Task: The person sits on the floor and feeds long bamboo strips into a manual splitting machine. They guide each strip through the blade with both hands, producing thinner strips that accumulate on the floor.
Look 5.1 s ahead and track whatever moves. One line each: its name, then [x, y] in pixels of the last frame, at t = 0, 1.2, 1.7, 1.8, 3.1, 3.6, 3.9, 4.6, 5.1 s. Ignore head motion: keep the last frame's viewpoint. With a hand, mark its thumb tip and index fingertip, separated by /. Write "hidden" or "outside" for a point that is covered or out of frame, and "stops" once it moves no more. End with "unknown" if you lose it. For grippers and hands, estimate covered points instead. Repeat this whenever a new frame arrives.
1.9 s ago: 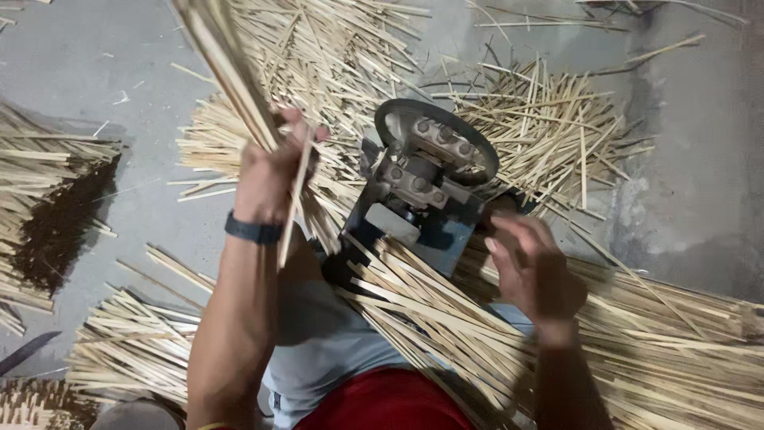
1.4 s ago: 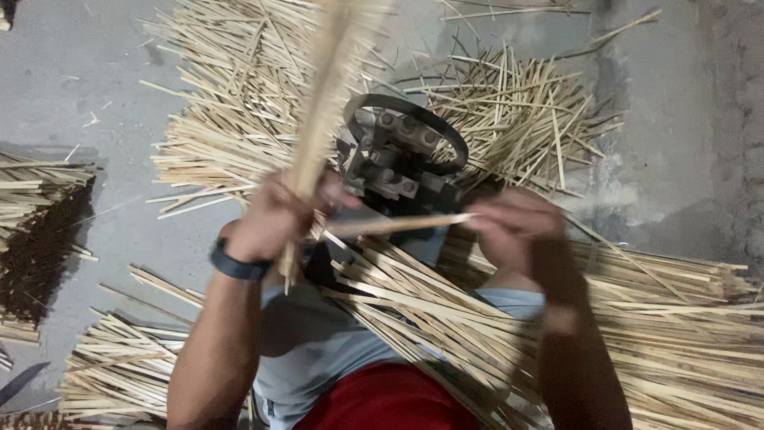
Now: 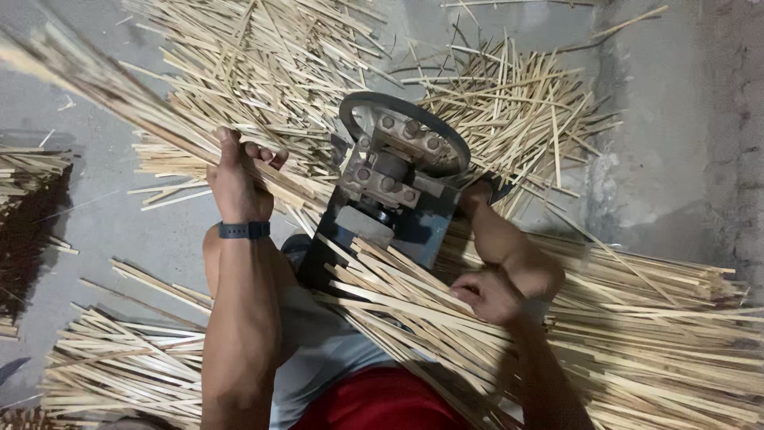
bundle of split bamboo strips: [161, 125] [250, 106] [181, 128] [178, 132] [226, 111] [233, 105] [239, 106] [174, 128] [249, 104]
bamboo strip: hidden [430, 210] [215, 134] hidden hidden hidden hidden hidden hidden
bamboo strip: hidden hidden hidden hidden hidden [493, 238] [434, 213] hidden hidden
bamboo strip: hidden hidden hidden hidden hidden hidden hidden [501, 257] [448, 219]
left hand: [222, 127]/[239, 134] [306, 141]/[303, 148] [227, 123]/[242, 129] [222, 127]/[239, 134] [286, 134]/[289, 144] [301, 142]/[298, 150] [307, 140]/[302, 148] [226, 124]/[243, 129] [307, 136]/[307, 149]
right hand: [452, 290]/[452, 288] [480, 242]/[482, 245] [499, 318]/[505, 307] [504, 304]/[510, 294] [499, 270]/[499, 271] [513, 242]/[517, 247] [472, 231]/[471, 228] [513, 264]/[510, 259] [475, 241]/[481, 227]

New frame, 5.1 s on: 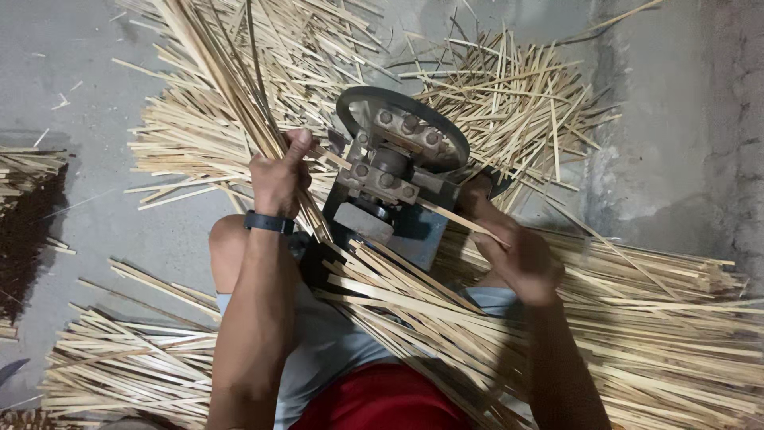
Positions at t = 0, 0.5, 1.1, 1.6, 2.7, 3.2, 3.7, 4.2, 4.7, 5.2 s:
bundle of split bamboo strips: [245, 102] [227, 111] [184, 132] [241, 107] [246, 110] [193, 108] [232, 106] [252, 109] [241, 107] [245, 110]
bunch of unsplit bamboo strips: [436, 327] [433, 319] [447, 314] stops
bamboo strip: [448, 215] [210, 97] hidden hidden hidden hidden hidden hidden hidden hidden
bamboo strip: hidden hidden [490, 265] [461, 224] hidden hidden hidden hidden hidden hidden
bamboo strip: hidden hidden hidden hidden [448, 217] [199, 109] hidden hidden hidden hidden
bamboo strip: hidden hidden hidden hidden hidden [479, 265] [470, 228] hidden hidden hidden
bamboo strip: hidden hidden hidden hidden hidden hidden hidden [466, 284] [487, 229] [437, 212]
left hand: [305, 133]/[305, 146] [280, 125]/[289, 134] [227, 124]/[250, 129] [304, 137]/[298, 141] [308, 136]/[309, 142] [248, 122]/[265, 130] [298, 135]/[291, 135] [305, 134]/[310, 141] [300, 134]/[298, 138] [303, 134]/[298, 139]
right hand: [475, 237]/[480, 223] [434, 337]/[437, 283] [530, 275]/[531, 273] [494, 235]/[490, 236] [486, 258]/[486, 235] [514, 271]/[513, 265] [508, 242]/[508, 245] [465, 286]/[466, 287] [527, 247]/[530, 249] [457, 235]/[462, 220]

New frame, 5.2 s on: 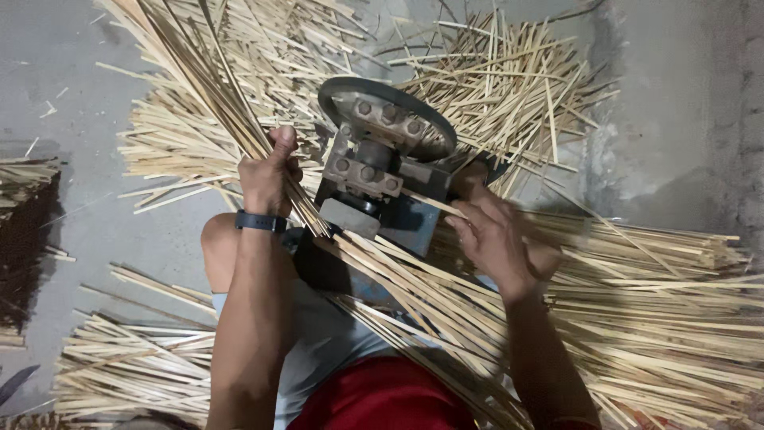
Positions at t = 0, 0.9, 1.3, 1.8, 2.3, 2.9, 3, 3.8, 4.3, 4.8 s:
bundle of split bamboo strips: [227, 107] [228, 110] [226, 104] [170, 123] [164, 121] [227, 107] [228, 109] [211, 104] [222, 107] [207, 103]
bamboo strip: hidden [449, 208] [214, 103] hidden hidden hidden hidden hidden hidden hidden
bamboo strip: hidden hidden hidden [466, 278] [485, 247] [451, 208] [270, 132] hidden hidden hidden
bamboo strip: hidden hidden hidden hidden hidden hidden hidden [441, 205] [179, 86] hidden
bamboo strip: hidden hidden hidden hidden hidden hidden hidden hidden [469, 263] [445, 207]
left hand: [288, 129]/[284, 134] [290, 132]/[285, 135] [281, 126]/[294, 135] [220, 120]/[241, 124] [225, 119]/[241, 129] [285, 127]/[295, 142] [277, 125]/[291, 137] [274, 128]/[274, 136] [270, 124]/[281, 133] [271, 126]/[272, 137]
right hand: [451, 224]/[455, 208] [479, 229]/[489, 217] [460, 263]/[471, 251] [463, 282]/[465, 281] [520, 262]/[536, 278] [484, 230]/[486, 242] [476, 258]/[496, 237] [472, 232]/[474, 216] [480, 270]/[478, 267] [481, 222]/[480, 218]

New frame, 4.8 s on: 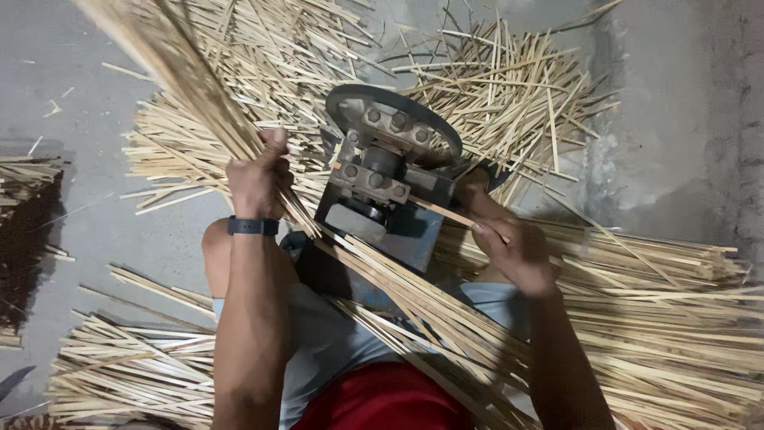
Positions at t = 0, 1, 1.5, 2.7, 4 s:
bundle of split bamboo strips: [215, 107] [179, 127] [229, 109] [236, 109] [239, 111]
bamboo strip: hidden [467, 260] [435, 208] hidden hidden
left hand: [278, 131]/[278, 142] [229, 125]/[246, 140] [289, 133]/[283, 141] [295, 137]/[293, 139] [294, 134]/[297, 137]
right hand: [483, 230]/[482, 226] [479, 270]/[479, 270] [462, 228]/[466, 218] [471, 236]/[485, 220] [449, 300]/[448, 299]

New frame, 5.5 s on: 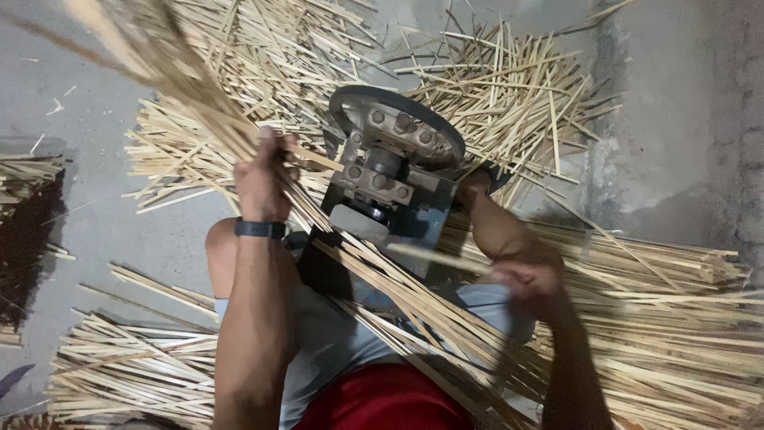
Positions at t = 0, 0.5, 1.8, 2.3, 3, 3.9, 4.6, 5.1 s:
bundle of split bamboo strips: [215, 107] [231, 105] [202, 105] [212, 111] [220, 132] [229, 116] [247, 108] [225, 108]
bamboo strip: [477, 268] [447, 213] hidden hidden hidden hidden hidden hidden
bamboo strip: hidden hidden [485, 226] [447, 209] [485, 221] hidden hidden hidden
bamboo strip: hidden hidden hidden hidden hidden [474, 273] [447, 211] [184, 101]
left hand: [265, 129]/[275, 137] [295, 135]/[291, 147] [259, 128]/[269, 130] [276, 135]/[283, 136] [273, 162]/[275, 164] [285, 141]/[279, 147] [305, 141]/[304, 149] [272, 128]/[281, 136]
right hand: [499, 274]/[495, 272] [474, 238]/[479, 221] [516, 238]/[520, 245] [471, 226]/[477, 232] [528, 225]/[523, 216] [471, 273]/[471, 271] [471, 237]/[478, 222] [481, 273]/[479, 270]

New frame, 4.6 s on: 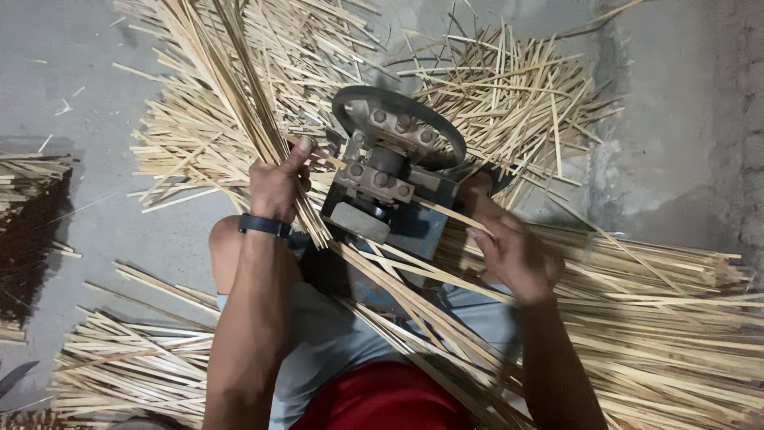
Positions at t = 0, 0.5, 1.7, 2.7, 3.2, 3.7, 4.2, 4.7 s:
bundle of split bamboo strips: [251, 107] [229, 108] [239, 105] [237, 105] [246, 111] [244, 114] [448, 63] [496, 209]
bunch of unsplit bamboo strips: [439, 322] [439, 322] [439, 322] [439, 322] [430, 330] [418, 342] [482, 285] [475, 283]
bamboo strip: [448, 211] [189, 100] hidden hidden hidden hidden hidden hidden
bamboo strip: hidden [475, 272] [472, 226] hidden hidden hidden hidden hidden
bamboo strip: hidden hidden [478, 274] [447, 212] [188, 92] [187, 99] hidden hidden
left hand: [308, 141]/[307, 149] [275, 127]/[284, 135] [304, 140]/[295, 142] [299, 138]/[292, 141] [295, 131]/[303, 143] [288, 138]/[296, 145] [285, 126]/[290, 120] [401, 189]/[404, 163]
right hand: [472, 237]/[479, 223] [481, 273]/[479, 270] [513, 248]/[517, 242] [489, 235]/[493, 227] [412, 363]/[419, 287] [420, 337]/[420, 342] [488, 312]/[479, 271] [477, 285]/[487, 264]

